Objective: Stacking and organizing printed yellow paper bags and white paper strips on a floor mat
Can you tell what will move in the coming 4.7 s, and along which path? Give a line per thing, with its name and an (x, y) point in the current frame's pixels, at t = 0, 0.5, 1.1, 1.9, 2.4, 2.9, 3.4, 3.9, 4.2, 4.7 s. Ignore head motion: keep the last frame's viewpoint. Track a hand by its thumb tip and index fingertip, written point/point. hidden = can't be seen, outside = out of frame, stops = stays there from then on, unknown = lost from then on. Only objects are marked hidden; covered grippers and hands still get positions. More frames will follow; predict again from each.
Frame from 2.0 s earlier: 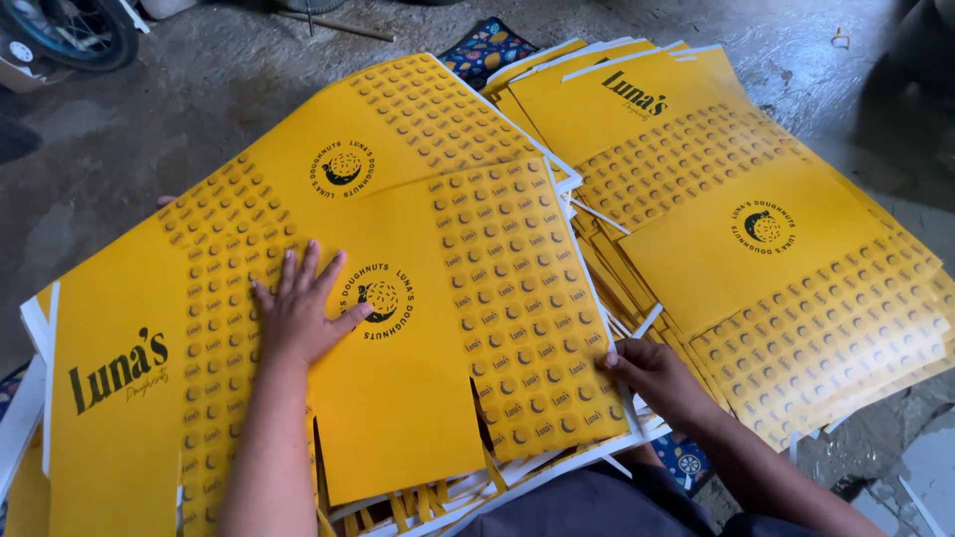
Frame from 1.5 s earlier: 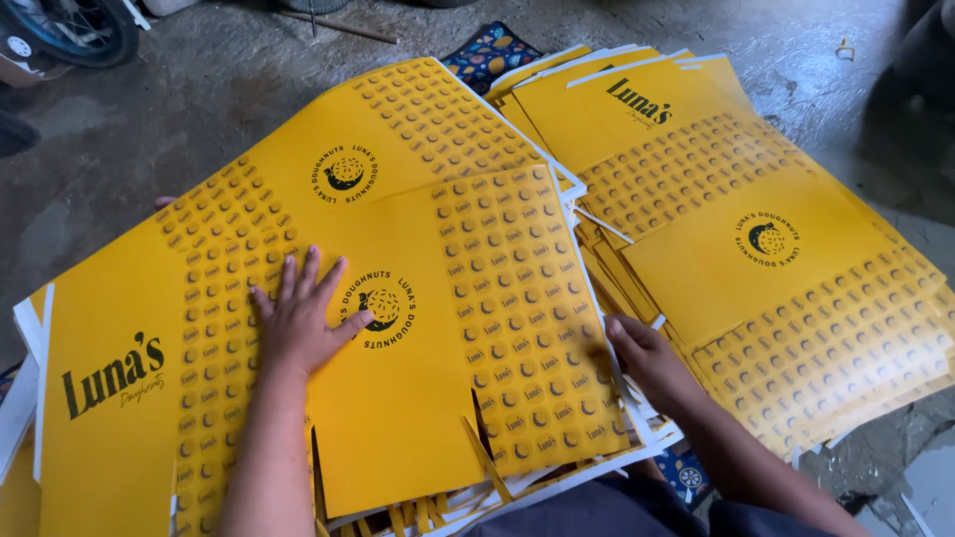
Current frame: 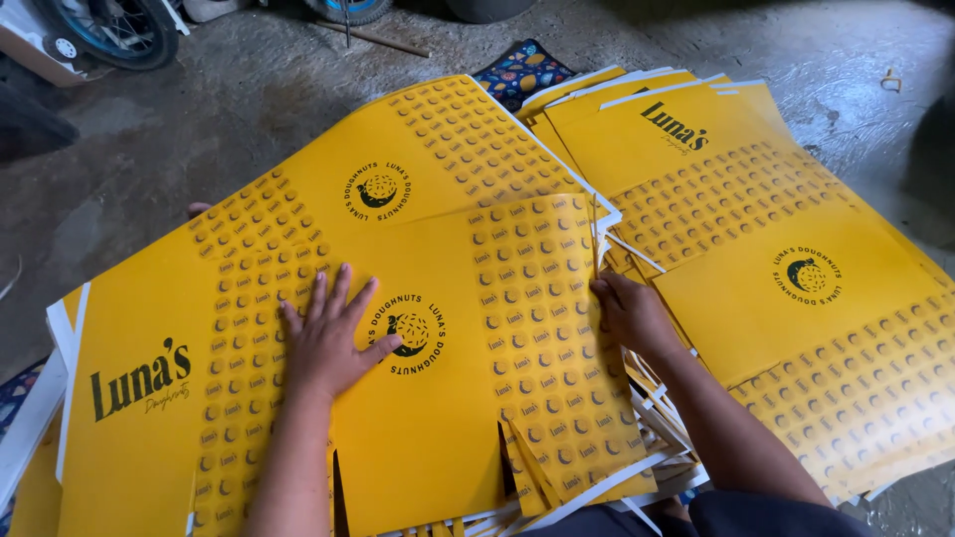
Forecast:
yellow printed paper bag sheet: (351, 380) (344, 385) (347, 381) (805, 217) (799, 255) (698, 249) stops
yellow printed paper bag sheet: (328, 201) (328, 201) (328, 201) (328, 201) (328, 201) (328, 201) (328, 201) (328, 201) (362, 244) (361, 249)
white paper trim strip: (615, 298) (643, 273) hidden hidden hidden hidden hidden hidden hidden hidden
left hand: (402, 331)/(373, 278) (399, 330)/(370, 276) (399, 321)/(371, 270) (499, 300)/(484, 262) (499, 303)/(484, 264) (399, 378)/(364, 333) (319, 446)/(282, 409) (288, 468)/(294, 423) (277, 433)/(275, 422) (269, 430)/(271, 430)
right hand: (595, 283)/(592, 287) (628, 281)/(620, 270) (603, 332)/(590, 332) (842, 377)/(844, 383) (850, 409)/(949, 429) unknown

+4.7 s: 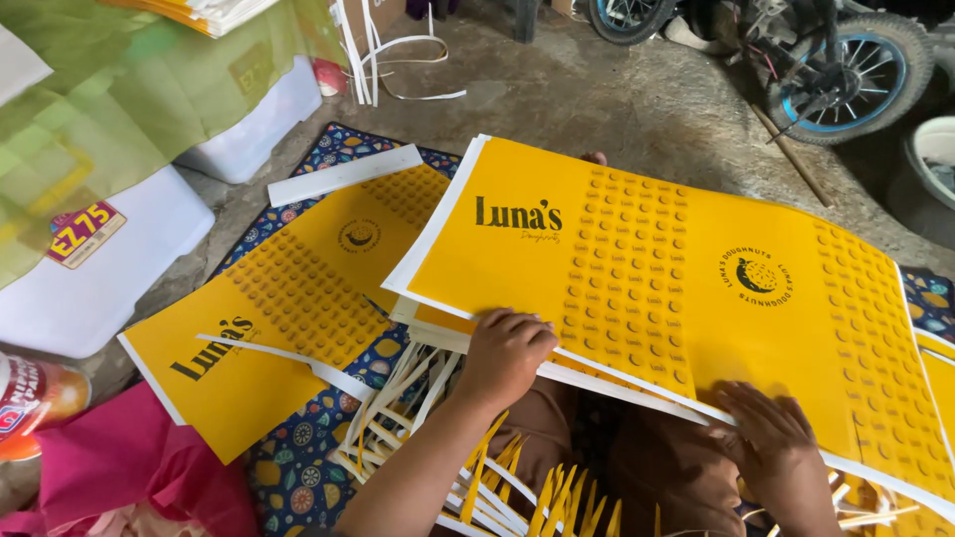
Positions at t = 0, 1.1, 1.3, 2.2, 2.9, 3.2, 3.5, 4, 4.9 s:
yellow printed paper bag sheet: (689, 291) (713, 287) (707, 301) (752, 331) (754, 332) (767, 345) stops
left hand: (551, 338)/(555, 340) (586, 378)/(589, 377) (587, 441)/(587, 416) (480, 301)/(448, 279) (482, 318)/(479, 320) (466, 322)/(459, 309) (506, 377)/(502, 386) (503, 379)/(505, 404) (499, 368)/(504, 373)
right hand: (711, 433)/(711, 396) (816, 412)/(814, 397) (831, 434)/(809, 408) (654, 350)/(659, 308) (653, 342)/(660, 306) (655, 330)/(669, 298) (653, 325)/(665, 296) stops

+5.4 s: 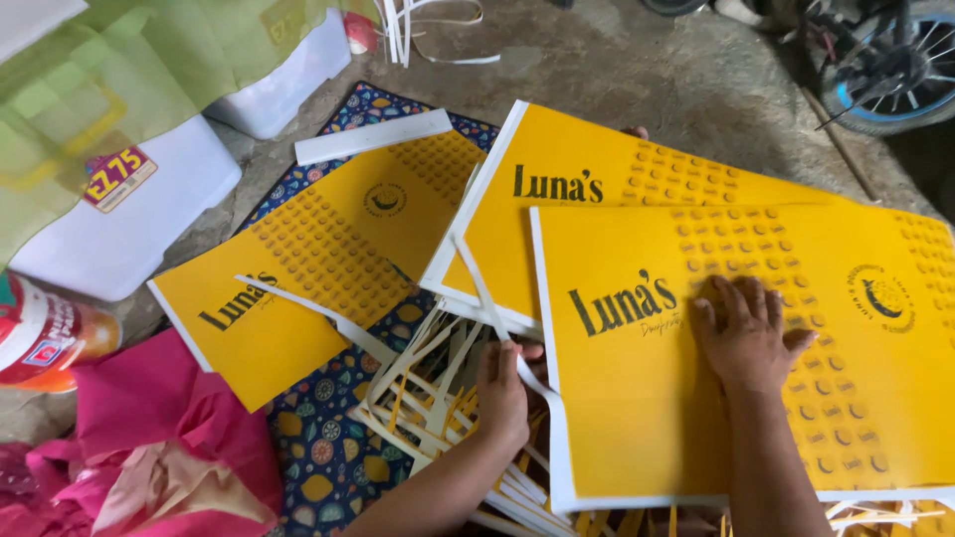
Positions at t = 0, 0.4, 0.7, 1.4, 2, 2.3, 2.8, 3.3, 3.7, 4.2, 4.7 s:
yellow printed paper bag sheet: (813, 340) (814, 339) (820, 340) (821, 341) (823, 353) (818, 355) (810, 369) (804, 372) (790, 383) (787, 392) (687, 382)
white paper trim strip: (510, 351) (544, 358) (515, 367) (541, 380) (534, 376) (504, 359) (668, 456) (662, 485) (738, 515) outside outside
left hand: (509, 344)/(522, 349) (548, 378)/(541, 401) (523, 376)/(531, 384) (569, 456)/(557, 436) (534, 429)/(495, 376) (500, 410)/(476, 358) (648, 338)/(654, 292) (701, 323)/(696, 281) (688, 326)/(685, 285) (688, 332)/(688, 290) (594, 304)/(598, 283)
right hand: (701, 304)/(713, 279) (706, 291)/(723, 270) (708, 289)/(727, 270) (711, 286)/(726, 269) (800, 335)/(789, 319) (752, 503)/(727, 489) (673, 453)/(651, 454) (664, 484)/(636, 492) (754, 512)/(731, 520) outside outside

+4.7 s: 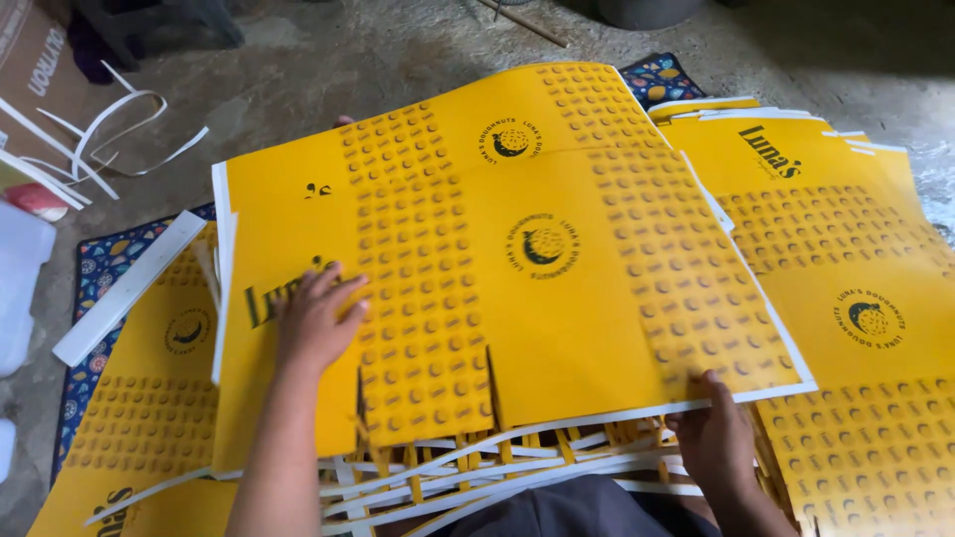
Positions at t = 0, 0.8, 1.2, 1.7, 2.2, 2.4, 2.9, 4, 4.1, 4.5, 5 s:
yellow printed paper bag sheet: (485, 298) (469, 295) (448, 294) (440, 297) (438, 301) stops
white paper trim strip: (686, 406) (673, 432) (743, 412) (754, 433) (698, 382) (696, 386) (711, 375) (701, 286) (693, 286) (705, 260) hidden
left hand: (365, 300)/(366, 278) (513, 235)/(482, 197) (504, 252)/(482, 209) (501, 257)/(483, 210) (499, 256)/(484, 215) (499, 257)/(483, 216) stops
right hand: (674, 416)/(702, 373) (656, 420)/(658, 448) (754, 403)/(727, 412) (747, 439)/(738, 466) (711, 348)/(701, 349) (694, 349)/(680, 356) (719, 355)/(711, 360) (700, 288)/(690, 291) (690, 294)/(686, 292) (719, 249)/(700, 253) (736, 232)/(745, 224)

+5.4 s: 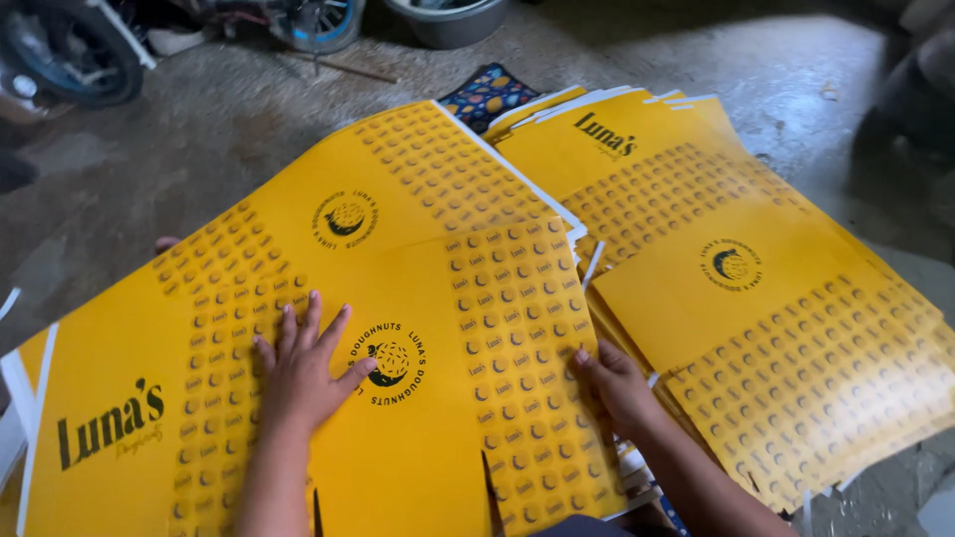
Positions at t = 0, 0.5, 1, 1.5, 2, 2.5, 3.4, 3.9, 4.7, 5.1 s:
yellow printed paper bag sheet: (328, 400) (718, 242) (829, 262) (414, 492) stops
yellow printed paper bag sheet: (291, 239) (291, 239) (291, 239) (291, 239) (291, 239) (291, 239) (312, 292) (290, 293) (350, 306) (367, 312)
left hand: (372, 361)/(346, 306) (450, 367)/(434, 317) (447, 372)/(431, 321) (443, 375)/(427, 324) (333, 451)/(276, 416) (251, 533)/(245, 495) (253, 509)/(247, 519) (143, 487)/(149, 491) outside outside/(371, 523)
right hand: (578, 354)/(569, 351) (810, 374)/(801, 381) (848, 418)/(899, 437) (723, 372)/(752, 347) (684, 348)/(710, 310) (441, 378)/(414, 354) (422, 365)/(401, 350) (436, 303)/(416, 304) (514, 323)/(483, 290) (430, 464)/(369, 474)

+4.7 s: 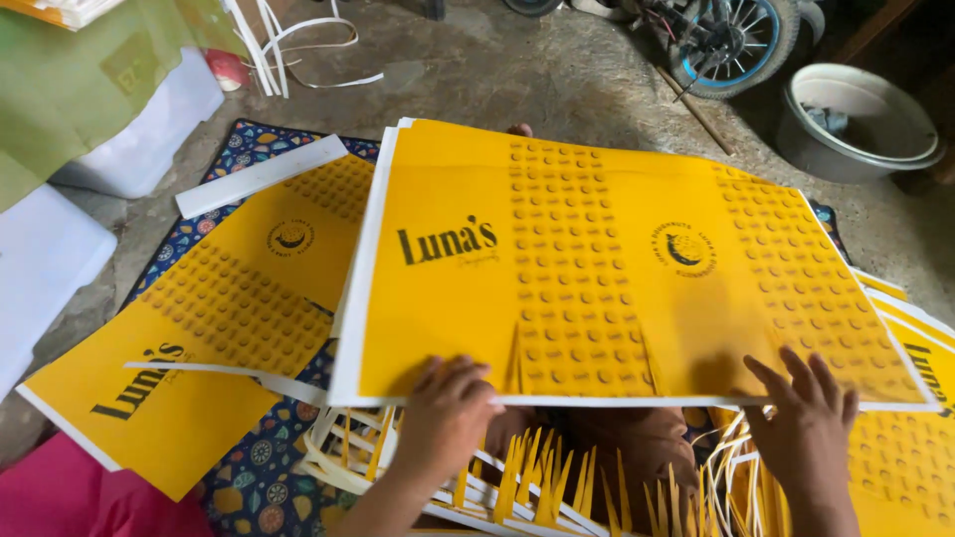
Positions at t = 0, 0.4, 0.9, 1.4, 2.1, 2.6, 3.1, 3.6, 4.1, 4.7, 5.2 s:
yellow printed paper bag sheet: (627, 276) (662, 294) (678, 312) (715, 347) (720, 332) (706, 330) (703, 327) (709, 319) (710, 309) (706, 312) (706, 322)
white paper trim strip: hidden hidden (441, 387) (473, 405) (476, 384) (450, 359) (462, 385) (435, 381) (444, 382) (456, 381) (456, 385)
left hand: (501, 407)/(494, 396) (568, 450)/(559, 430) (419, 361)/(411, 338) (472, 408)/(451, 354) (447, 280)/(450, 284) (389, 291)/(405, 289) (444, 369)/(426, 356) (420, 365)/(422, 365) (454, 391)/(463, 403) (491, 461)/(483, 440) (465, 466)/(395, 412)
right hand: (744, 407)/(751, 362) (605, 435)/(571, 397) (674, 464)/(640, 444) (621, 387)/(608, 334) (553, 341)/(549, 298) (532, 331)/(528, 290) (533, 315)/(530, 276) (532, 299)/(530, 264) (530, 276)/(533, 246) (528, 272)/(531, 244) (590, 245)/(577, 228)

